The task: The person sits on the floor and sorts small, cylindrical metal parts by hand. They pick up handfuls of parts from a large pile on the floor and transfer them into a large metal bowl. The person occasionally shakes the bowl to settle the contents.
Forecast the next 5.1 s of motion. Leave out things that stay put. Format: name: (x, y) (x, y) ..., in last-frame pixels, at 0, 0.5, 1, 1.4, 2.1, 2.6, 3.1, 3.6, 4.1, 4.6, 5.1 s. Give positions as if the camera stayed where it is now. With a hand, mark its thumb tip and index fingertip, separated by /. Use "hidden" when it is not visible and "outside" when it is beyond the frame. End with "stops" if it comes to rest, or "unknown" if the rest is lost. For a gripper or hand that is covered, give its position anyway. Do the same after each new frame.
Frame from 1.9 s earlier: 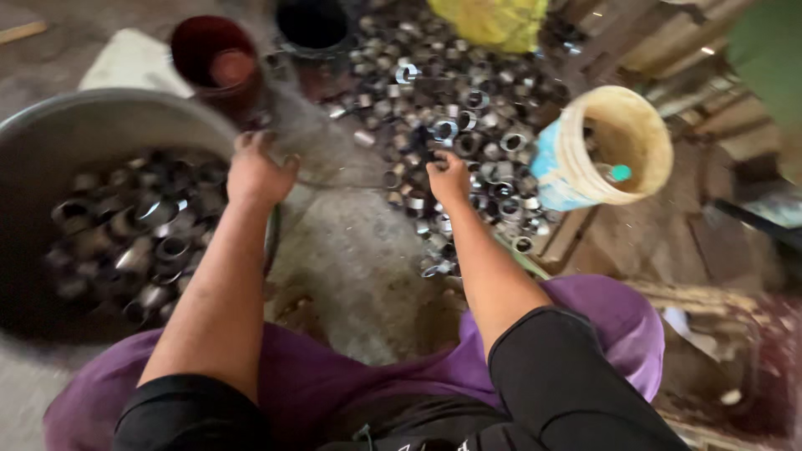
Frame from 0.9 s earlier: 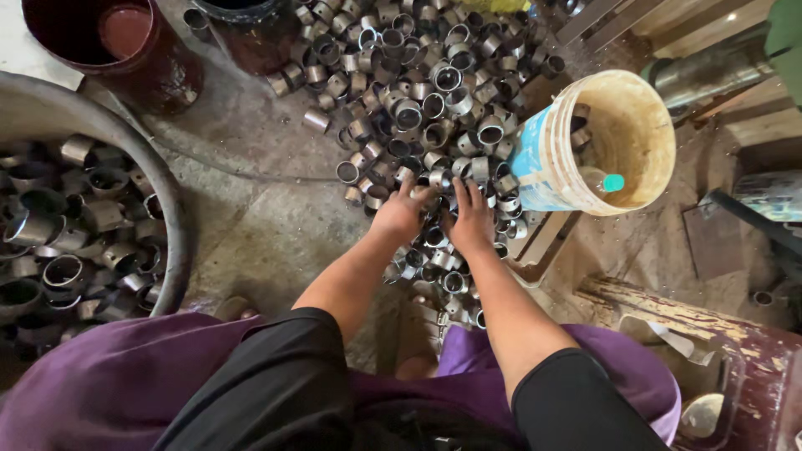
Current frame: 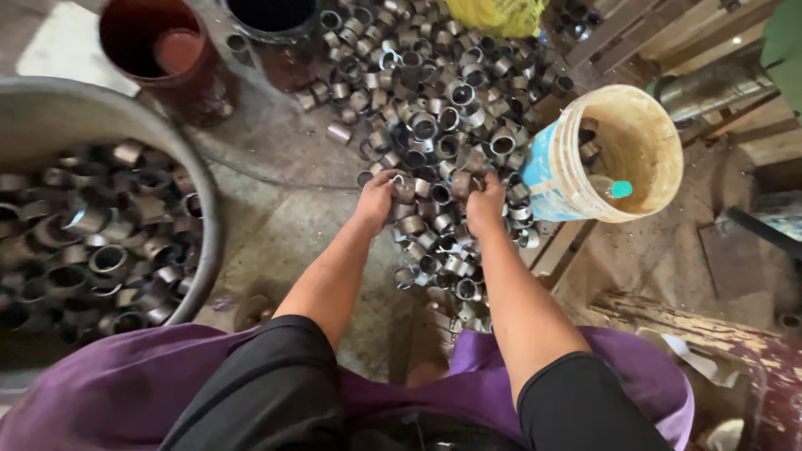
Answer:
handful of metal sleeves: (406, 188) (290, 186) (53, 210) outside outside outside hidden hidden hidden hidden hidden
handful of metal sleeves: (466, 179) (359, 169) (153, 212) (125, 225) (104, 228) (84, 218) hidden hidden hidden hidden hidden
left hand: (397, 186)/(407, 173) (270, 164)/(283, 147) (28, 211)/(13, 180) outside outside outside outside (364, 232)/(373, 224) (436, 287)/(436, 273) (440, 273)/(441, 266) (446, 265)/(444, 259)
right hand: (465, 183)/(466, 172) (367, 170)/(349, 163) (167, 211)/(134, 194) (148, 217)/(118, 211) (120, 214)/(84, 211) (91, 207)/(63, 201) (245, 179)/(243, 169) (439, 235)/(444, 230) (447, 263)/(439, 226) (458, 251)/(443, 222) (457, 242)/(476, 211)

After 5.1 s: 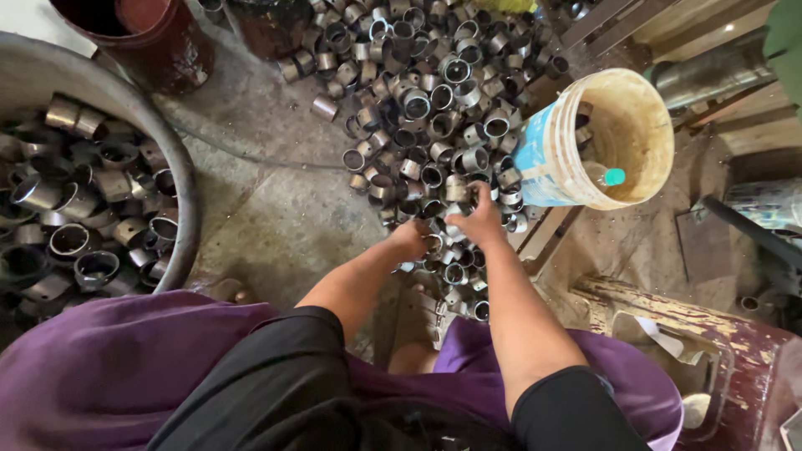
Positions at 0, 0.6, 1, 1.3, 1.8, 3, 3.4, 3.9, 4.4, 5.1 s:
handful of metal sleeves: (429, 241) (378, 175) (189, 193) outside hidden hidden hidden hidden hidden hidden
handful of metal sleeves: (461, 193) (486, 175) (321, 173) (92, 186) hidden hidden hidden hidden hidden hidden
handful of metal sleeves: hidden hidden hidden hidden (303, 221) (330, 207) (239, 180) outside hidden hidden
handful of metal sleeves: hidden hidden hidden hidden (408, 189) (395, 200) (351, 171) hidden hidden hidden
left hand: (437, 243)/(435, 237) (359, 165)/(377, 161) (167, 191)/(188, 178) outside (300, 222)/(301, 213) (328, 206)/(337, 200) (217, 176)/(235, 164) outside (356, 247)/(370, 222) (397, 260)/(400, 254)
right hand: (450, 219)/(471, 188) (519, 184)/(484, 164) (353, 173)/(321, 163) (106, 173)/(128, 131) (410, 186)/(417, 186) (405, 205)/(403, 203) (379, 189)/(355, 176) (123, 187)/(126, 134) (421, 226)/(432, 210) (428, 257)/(419, 228)

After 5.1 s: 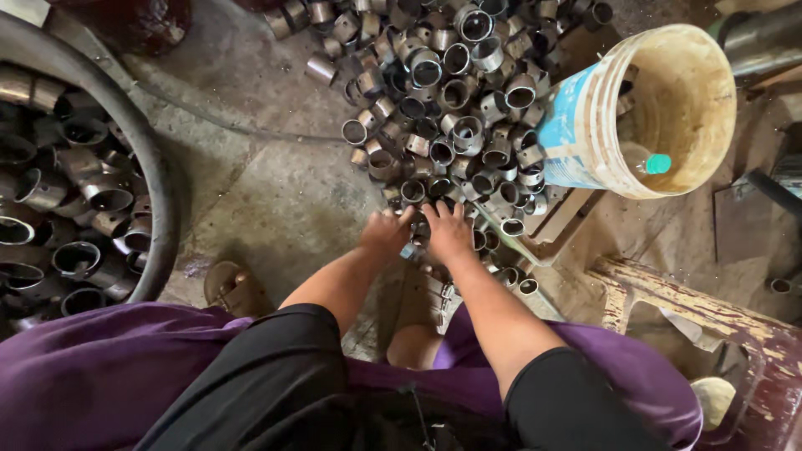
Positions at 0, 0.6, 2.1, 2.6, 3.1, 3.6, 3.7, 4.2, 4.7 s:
handful of metal sleeves: (439, 210) (462, 199) hidden hidden hidden hidden hidden hidden hidden
handful of metal sleeves: hidden hidden hidden (343, 143) (348, 147) (285, 148) (281, 149) (229, 185) (194, 172)
handful of metal sleeves: hidden hidden hidden hidden (378, 182) (392, 183) (397, 183) (428, 143) (371, 154)
left hand: (399, 237)/(401, 229) (405, 229)/(401, 223) (243, 183)/(240, 174) (352, 180)/(365, 154) (354, 167)/(365, 161) (280, 147)/(282, 136) (262, 144)/(275, 130) (186, 203)/(218, 177) (131, 184)/(168, 167)
right hand: (432, 235)/(424, 203) (463, 182)/(451, 170) (403, 164)/(408, 159) (359, 217)/(361, 178) (374, 200)/(366, 179) (394, 185)/(391, 164) (404, 167)/(400, 150) (433, 159)/(438, 135) (372, 164)/(384, 128)

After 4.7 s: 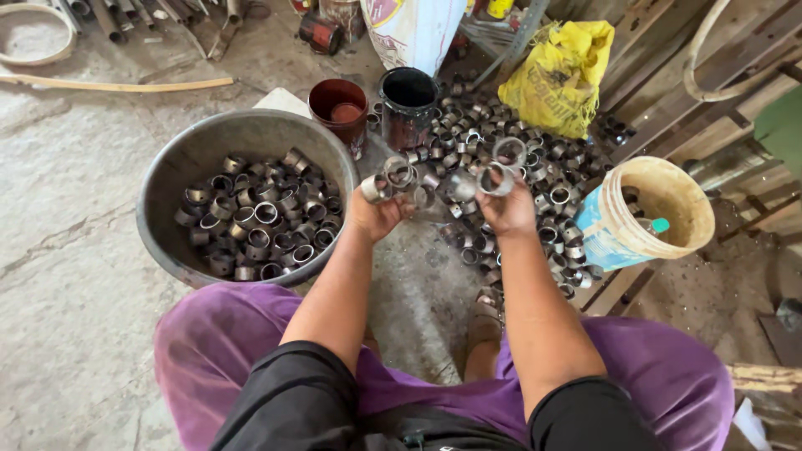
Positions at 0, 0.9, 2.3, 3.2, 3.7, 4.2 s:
handful of metal sleeves: (399, 183) (321, 175) hidden hidden hidden hidden
handful of metal sleeves: (494, 170) (513, 165) (511, 177) (443, 177) hidden hidden
handful of metal sleeves: hidden hidden (464, 215) (393, 192) hidden hidden
left hand: (378, 178)/(394, 174) (297, 179)/(313, 165) (475, 251)/(478, 232) (393, 194)/(389, 176) (287, 185)/(258, 165) (437, 237)/(439, 217)
right hand: (495, 174)/(501, 158) (515, 167)/(512, 157) (513, 179)/(511, 171) (442, 175)/(440, 170) (408, 177)/(404, 170) (499, 218)/(501, 210)

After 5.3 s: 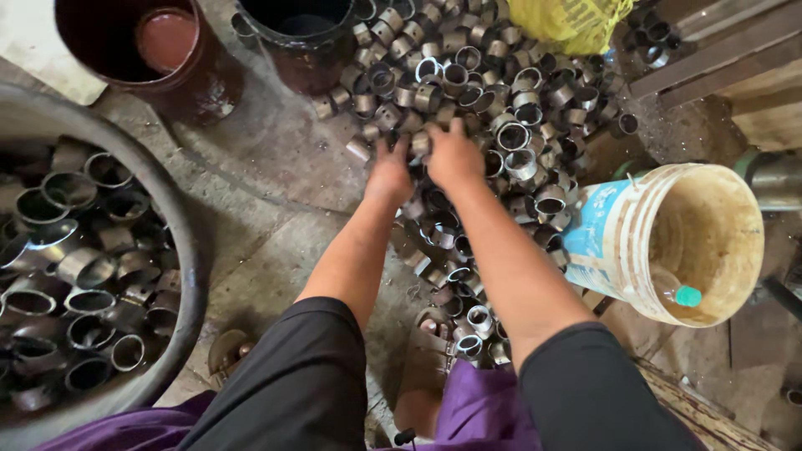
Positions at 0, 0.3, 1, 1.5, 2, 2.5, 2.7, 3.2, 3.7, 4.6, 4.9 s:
handful of metal sleeves: (391, 138) (379, 178) (304, 256) (178, 319) (35, 289) hidden hidden hidden hidden hidden hidden
handful of metal sleeves: (434, 135) (478, 157) (458, 245) (410, 282) (378, 292) (281, 353) (299, 323) (308, 303) (404, 250) (397, 184) (71, 236)
handful of metal sleeves: hidden hidden hidden hidden hidden hidden hidden (235, 283) (265, 276) (199, 241) outside
left hand: (408, 176)/(406, 129) (389, 193)/(382, 171) (265, 267)/(290, 203) (140, 340)/(154, 254) outside (153, 272)/(157, 228) (55, 285)/outside (209, 277)/(223, 237) (238, 255)/(256, 242) (202, 235)/(199, 217) outside
right hand: (430, 163)/(429, 131) (488, 150)/(471, 124) (512, 257)/(464, 195) (472, 292)/(415, 234) (426, 303)/(372, 244) (295, 362)/(244, 309) (298, 328)/(265, 278) (298, 270)/(267, 250) (376, 223)/(379, 200) (382, 183)/(405, 176) (75, 239)/(120, 180)

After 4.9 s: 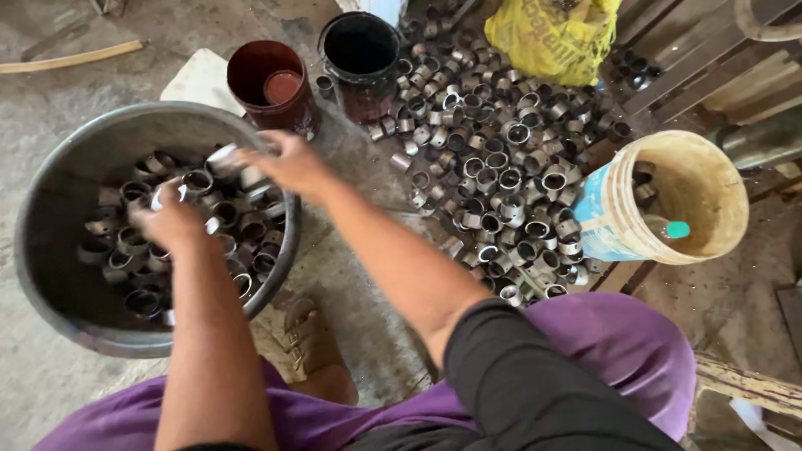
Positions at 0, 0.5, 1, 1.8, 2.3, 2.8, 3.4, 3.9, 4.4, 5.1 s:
shiny metal sleeve: (400, 162) (400, 162) (400, 162) (340, 137) (287, 132) (219, 145) (115, 209) hidden hidden hidden
handful of metal sleeves: hidden (423, 183) (420, 187) (396, 200) (400, 204) (378, 229) hidden hidden hidden hidden
handful of metal sleeves: hidden hidden hidden hidden hidden hidden hidden (490, 154) (484, 169) (534, 161)
left hand: (174, 182)/(142, 195) (354, 197)/(343, 172) (394, 201)/(383, 181) (342, 143)/(344, 144) (287, 141)/(291, 140) (216, 151)/(216, 148) (131, 202)/(129, 200) (360, 172)/(349, 160) (402, 190)/(397, 181) (494, 234)/(499, 221)
right hand: (241, 157)/(260, 137) (419, 193)/(430, 171) (418, 208)/(415, 187) (395, 222)/(398, 188) (387, 222)/(397, 199) (382, 244)/(378, 227) (251, 208)/(237, 148) (479, 177)/(476, 156) (488, 178)/(481, 171) (532, 157)/(523, 140)

